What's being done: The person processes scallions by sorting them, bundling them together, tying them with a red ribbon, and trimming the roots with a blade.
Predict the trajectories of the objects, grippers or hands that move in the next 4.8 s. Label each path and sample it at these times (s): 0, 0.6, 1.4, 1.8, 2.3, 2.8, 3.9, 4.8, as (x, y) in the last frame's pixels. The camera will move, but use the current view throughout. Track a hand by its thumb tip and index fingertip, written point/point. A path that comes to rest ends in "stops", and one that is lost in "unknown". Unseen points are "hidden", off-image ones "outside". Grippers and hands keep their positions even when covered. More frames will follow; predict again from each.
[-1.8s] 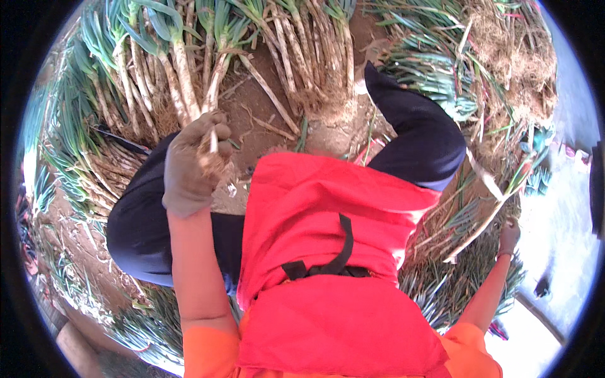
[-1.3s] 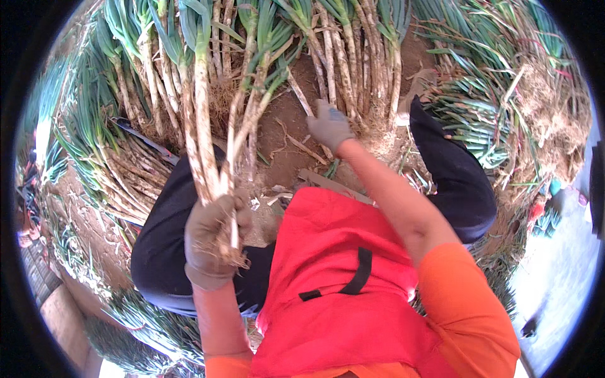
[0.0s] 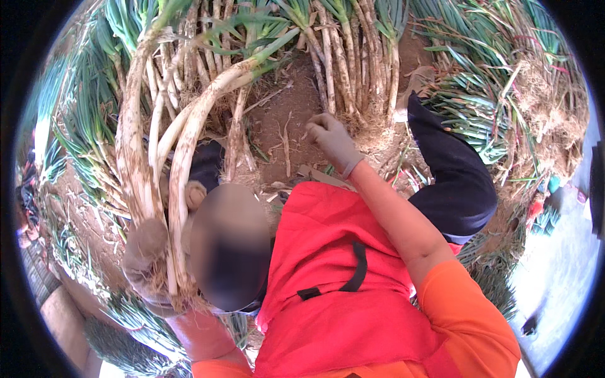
bunch of scallions: (165, 113) (199, 130) (85, 209) (119, 193) (116, 186) (119, 190) hidden hidden
small bunch of scallions: hidden hidden hidden hidden hidden hidden (328, 31) (284, 28)
left hand: (159, 217)/(190, 172) (257, 255)/(248, 222) (135, 219)/(138, 212) (160, 201)/(164, 203) (153, 217)/(162, 190) (214, 210)/(222, 200) (300, 110)/(292, 105) (280, 84)/(278, 80)
right hand: (307, 126)/(309, 124) (268, 113)/(240, 119) (105, 158)/(114, 138) (271, 120)/(270, 115) (281, 138)/(279, 135) (317, 140)/(314, 137) (328, 100)/(340, 94) (392, 85)/(398, 76)

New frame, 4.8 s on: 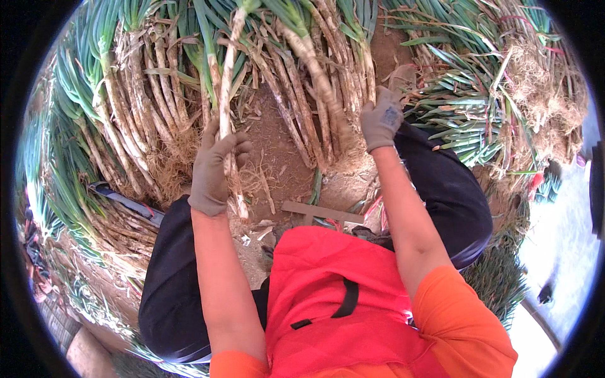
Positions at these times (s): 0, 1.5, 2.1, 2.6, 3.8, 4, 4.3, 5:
small bunch of scallions: (229, 61) (254, 102) (242, 117) (238, 112) (282, 130) (222, 157) (122, 180) (216, 136)
left hand: (234, 136)/(233, 128) (268, 181)/(258, 166) (250, 176)/(264, 171) (240, 181)/(262, 179) (308, 272)/(297, 242) (261, 255)/(260, 239) (132, 283)/(147, 257) (259, 229)/(256, 210)
right hand: (365, 99)/(370, 87) (273, 165)/(274, 141) (278, 183)/(276, 166) (294, 157)/(294, 144) (280, 129)/(251, 127) (252, 148)/(248, 155) (223, 171)/(240, 157) (242, 194)/(252, 173)

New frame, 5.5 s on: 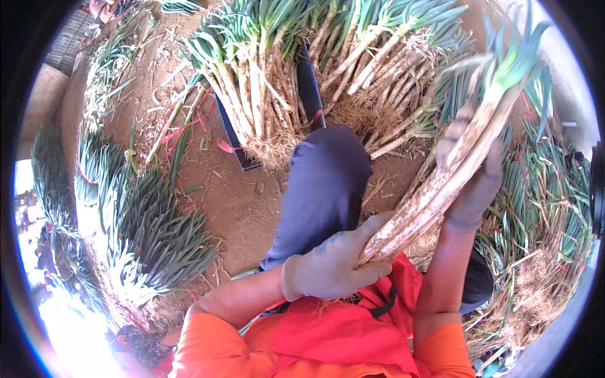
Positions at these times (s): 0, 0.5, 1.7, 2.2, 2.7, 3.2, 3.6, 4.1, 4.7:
small bunch of scallions: (477, 132) (257, 63) (260, 56) hidden hidden hidden hidden hidden hidden
left hand: (390, 267)/(394, 213) (266, 105)/(277, 108) (283, 101)/(283, 95) (273, 101)/(275, 96) (253, 112)/(257, 110) (420, 169)/(417, 158) (391, 184)/(403, 156) (406, 159)/(407, 140) (446, 148)/(441, 149)
right hand: (502, 137)/(475, 105) (370, 71)/(363, 69) (409, 174)/(405, 171) (412, 188)/(409, 186) (422, 199)/(425, 202) (381, 182)/(383, 180) (421, 197)/(432, 195) (439, 201)/(439, 205) (427, 194)/(437, 190)

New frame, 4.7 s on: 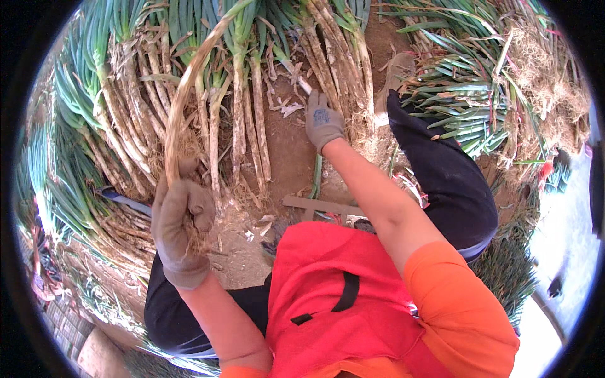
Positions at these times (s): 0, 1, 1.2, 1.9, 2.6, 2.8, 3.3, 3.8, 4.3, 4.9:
bunch of scallions: hidden (257, 84) (238, 90) (235, 98) (197, 101) (192, 103) (224, 100) (198, 83) (220, 83) (214, 73)
left hand: (185, 179)/(197, 164) (273, 185)/(276, 181) (256, 172)/(264, 165) (270, 209)/(269, 203) (192, 238)/(216, 193) (195, 225)/(220, 183) (265, 196)/(271, 185) (225, 228)/(224, 184) (229, 211)/(235, 184) (227, 230)/(230, 186)
right hand: (311, 112)/(317, 93) (322, 95)/(336, 87) (273, 151)/(288, 139) (227, 123)/(238, 105) (273, 151)/(282, 138) (281, 123)/(294, 113) (264, 148)/(273, 145) (313, 90)/(323, 90) (344, 83)/(359, 75) (271, 94)/(273, 89)

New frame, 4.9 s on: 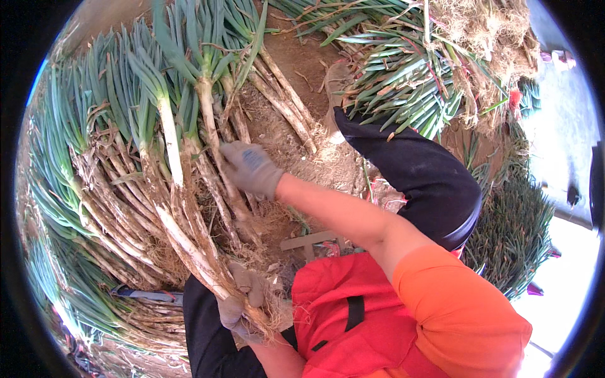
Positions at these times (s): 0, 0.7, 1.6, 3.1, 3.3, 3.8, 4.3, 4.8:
bunch of scallions: (170, 170) (181, 164) (232, 188) outside outside (151, 350) hidden hidden
left hand: (234, 299)/(223, 261) (246, 266)/(248, 250) (284, 263)/(292, 249) outside outside (193, 349)/(197, 341) (199, 352)/(198, 341) (179, 304)/(173, 288)
right hand: (231, 158)/(230, 153) (286, 120)/(284, 111) (271, 215)/(257, 218) unknown

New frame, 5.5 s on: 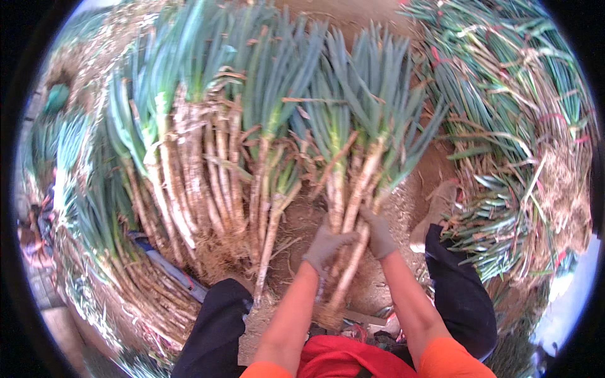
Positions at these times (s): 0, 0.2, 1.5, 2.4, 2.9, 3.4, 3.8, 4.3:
scallion bundle tied with red ribbon: hidden hidden hidden hidden hidden (585, 187) (575, 169) (476, 183)
left hand: (359, 234)/(349, 215) (360, 251)/(347, 224) (340, 259)/(339, 252) (426, 220)/(425, 216) (476, 207)/(471, 203) (527, 225)/(508, 198) (543, 219)/(517, 188) (408, 250)/(397, 236)
right hand: (363, 207)/(360, 199) (369, 219)/(365, 204) (554, 207)/(560, 208) (584, 178)/(585, 181) (539, 232)/(546, 231) (534, 251)/(540, 247) (564, 199)/(560, 191) (460, 217)/(472, 203)

